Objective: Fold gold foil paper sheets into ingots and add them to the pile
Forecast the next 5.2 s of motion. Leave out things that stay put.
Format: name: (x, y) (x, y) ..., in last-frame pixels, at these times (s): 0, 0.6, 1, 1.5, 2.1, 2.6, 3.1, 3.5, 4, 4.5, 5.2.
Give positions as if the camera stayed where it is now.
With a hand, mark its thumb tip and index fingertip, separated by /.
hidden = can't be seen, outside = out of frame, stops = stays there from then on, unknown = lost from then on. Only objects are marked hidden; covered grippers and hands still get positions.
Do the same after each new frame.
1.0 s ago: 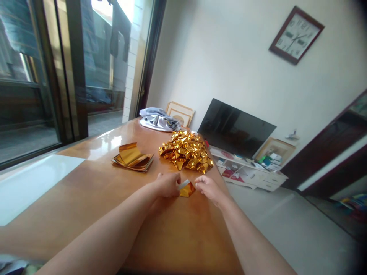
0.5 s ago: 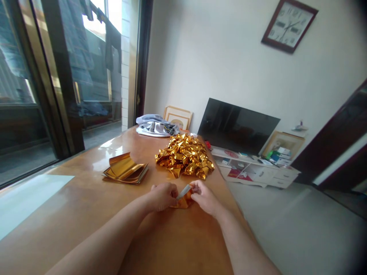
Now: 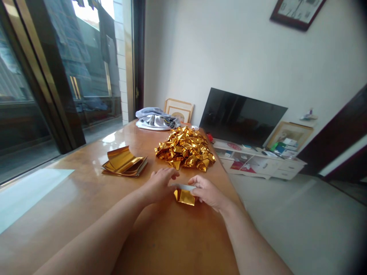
left hand: (174, 186)/(177, 180) (182, 205)/(185, 197) (186, 202)/(189, 201) (189, 200)/(189, 202) (188, 197)/(188, 199) (186, 194)/(184, 194) (185, 193)/(184, 193) (186, 193)/(187, 193) (186, 193)/(188, 193) stops
right hand: (190, 192)/(189, 185) (192, 191)/(193, 188) (190, 190)/(193, 189) (198, 195)/(196, 194) (195, 199)/(194, 199) (194, 199)/(195, 199) (192, 200)/(196, 200) (195, 198)/(196, 198) (193, 197)/(196, 199) (188, 193)/(197, 197) (193, 197)/(198, 197)

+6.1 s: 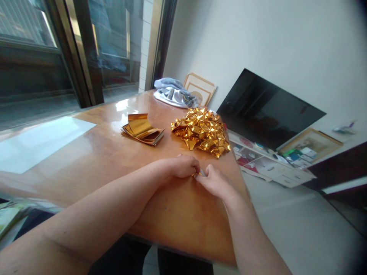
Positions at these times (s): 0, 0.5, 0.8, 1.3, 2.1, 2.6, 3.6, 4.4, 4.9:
gold foil paper sheet: (198, 174) (198, 174) (200, 174) (200, 174) (198, 172) (197, 170) (193, 169) (199, 162) (206, 153)
left hand: (194, 172)/(200, 175) (196, 172)/(200, 174) (197, 173)/(198, 174) (197, 172)/(198, 173) (195, 171)/(197, 167) (195, 172)/(199, 164) (189, 156)/(189, 156) (202, 153)/(198, 154) (206, 144)/(200, 144)
right hand: (195, 176)/(207, 176) (198, 177)/(206, 178) (205, 179)/(208, 177) (200, 175)/(207, 176) (200, 174)/(206, 175) (202, 174)/(203, 173) (200, 174)/(201, 176) (203, 167)/(202, 167) (213, 158)/(213, 165)

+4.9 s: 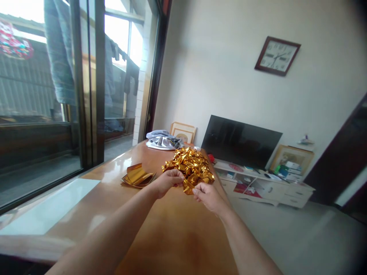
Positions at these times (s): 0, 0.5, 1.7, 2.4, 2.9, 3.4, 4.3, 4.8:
gold foil paper sheet: (188, 186) (187, 212) outside outside outside outside outside outside
left hand: (186, 180)/(183, 181) (189, 217)/(188, 203) outside outside outside outside outside outside
right hand: (193, 189)/(196, 196) (198, 216)/(201, 224) outside outside outside outside outside outside

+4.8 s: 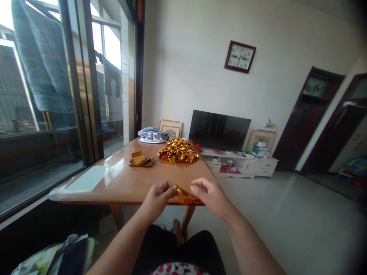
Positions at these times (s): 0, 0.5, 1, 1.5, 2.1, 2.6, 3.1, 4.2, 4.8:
gold foil paper sheet: (185, 196) (189, 200) (189, 204) (189, 202) (187, 197) (186, 197) (188, 200) (190, 203) (185, 194)
left hand: (178, 187)/(179, 193) (181, 190)/(183, 193) (182, 190)/(183, 196) (183, 190)/(183, 192) (184, 191)/(184, 192) (185, 191)/(184, 193) (184, 189)/(183, 194) (186, 188)/(185, 196) (179, 184)/(180, 188)
right hand: (193, 189)/(192, 187) (188, 191)/(188, 195) (188, 193)/(187, 198) (188, 192)/(188, 197) (189, 189)/(190, 194) (189, 190)/(189, 197) (187, 192)/(188, 198) (187, 192)/(192, 202) (190, 191)/(189, 198)

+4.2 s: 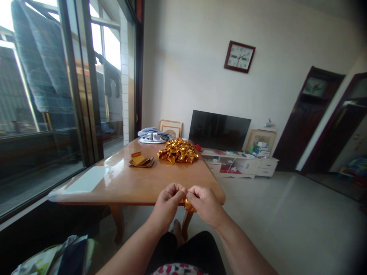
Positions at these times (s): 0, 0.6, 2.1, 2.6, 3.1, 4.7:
gold foil paper sheet: (189, 203) (184, 195) (183, 196) (188, 198) stops
left hand: (185, 189)/(184, 196) (178, 185)/(179, 188) (172, 178)/(172, 174) (187, 192)/(188, 197) (192, 195)/(188, 198) (191, 193)/(188, 199)
right hand: (186, 193)/(191, 203) (189, 191)/(189, 199) (192, 194)/(192, 201) (191, 196)/(190, 197) (192, 195)/(192, 200) (194, 190)/(193, 196)

